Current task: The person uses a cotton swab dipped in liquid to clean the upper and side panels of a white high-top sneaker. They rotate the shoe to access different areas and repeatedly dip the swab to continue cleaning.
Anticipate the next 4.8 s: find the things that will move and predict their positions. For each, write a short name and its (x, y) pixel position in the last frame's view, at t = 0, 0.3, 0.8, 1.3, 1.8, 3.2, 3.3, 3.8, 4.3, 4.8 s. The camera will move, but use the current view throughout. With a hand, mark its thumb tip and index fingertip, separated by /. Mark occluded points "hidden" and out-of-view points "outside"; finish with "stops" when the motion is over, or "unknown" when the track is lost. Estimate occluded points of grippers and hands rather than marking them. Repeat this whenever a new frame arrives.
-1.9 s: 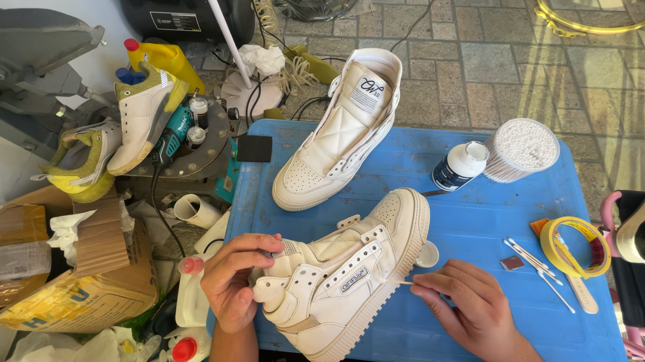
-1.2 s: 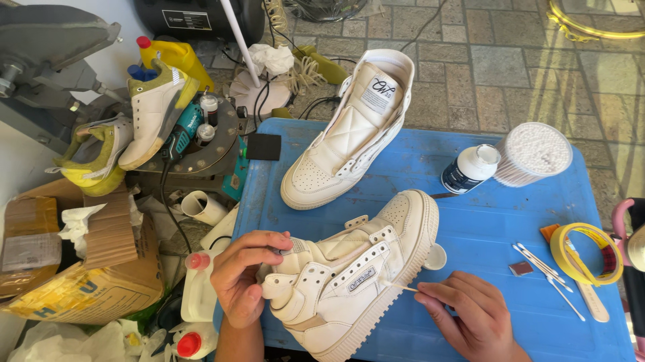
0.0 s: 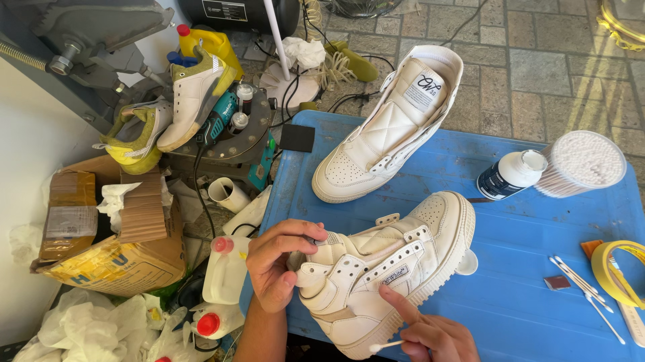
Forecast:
white high-top sneaker: (387, 271) (386, 270) (386, 271) (387, 270) (386, 269) (408, 281) (416, 288) (508, 301) (594, 308) (589, 282)
cotton swab: (391, 344) (375, 344) (379, 336) (383, 328) (379, 337) (553, 297) (556, 300) (571, 333) outside (631, 350)
left hand: (293, 274)/(312, 248) (291, 274)/(311, 247) (291, 274)/(312, 247) (292, 274)/(312, 247) (293, 273)/(312, 246) (334, 297)/(330, 288) (343, 300)/(339, 293) (495, 255)/(473, 265) (614, 227)/(556, 227) outside/(639, 218)
right hand: (403, 329)/(420, 329) (387, 329)/(406, 327) (391, 329)/(406, 324) (395, 321)/(409, 322) (389, 329)/(404, 327) (555, 309)/(551, 302) (557, 311)/(550, 303) (582, 340)/(544, 333) outside/(590, 348) (523, 314)/(587, 313)

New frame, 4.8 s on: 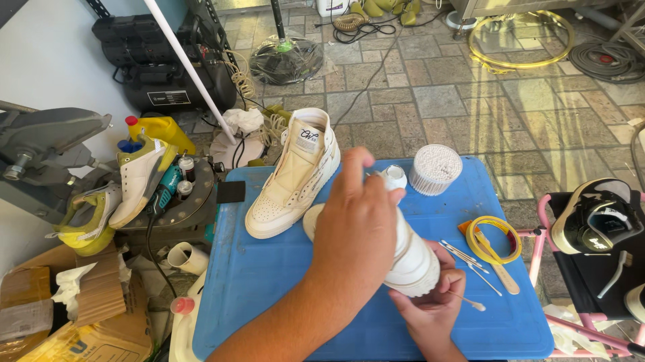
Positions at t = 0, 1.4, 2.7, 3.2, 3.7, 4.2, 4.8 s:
white high-top sneaker: (403, 251) (371, 246) (354, 255) (345, 259) (342, 261) (346, 258) (373, 278)
cotton swab: (466, 300) (463, 260) (456, 269) (450, 277) (449, 276) (450, 269) hidden
left hand: (399, 193)/(382, 197) (297, 327)/(287, 297) (272, 315)/(280, 292) (260, 312)/(272, 287) (259, 311)/(273, 286) (267, 317)/(273, 293) (289, 330)/(274, 273)
right hand: (393, 292)/(437, 280) (441, 255)/(427, 237) (416, 282)/(419, 258) (403, 293)/(423, 279) (402, 292)/(424, 278) (411, 284)/(414, 260) (447, 261)/(423, 245)

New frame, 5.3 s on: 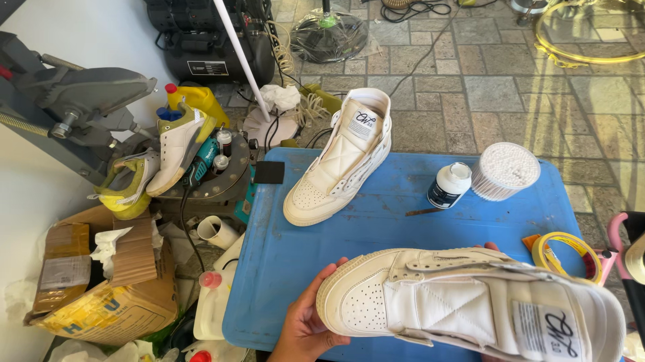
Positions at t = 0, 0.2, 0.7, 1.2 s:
white high-top sneaker: (459, 302) (461, 295) (462, 275) (469, 295)
left hand: (351, 339)/(334, 266) (353, 336)/(335, 262) (354, 321)/(337, 254) (355, 333)/(337, 259)
right hand: (528, 273)/(498, 242) (535, 276)/(506, 242) (544, 281)/(516, 248) (536, 291)/(508, 251)

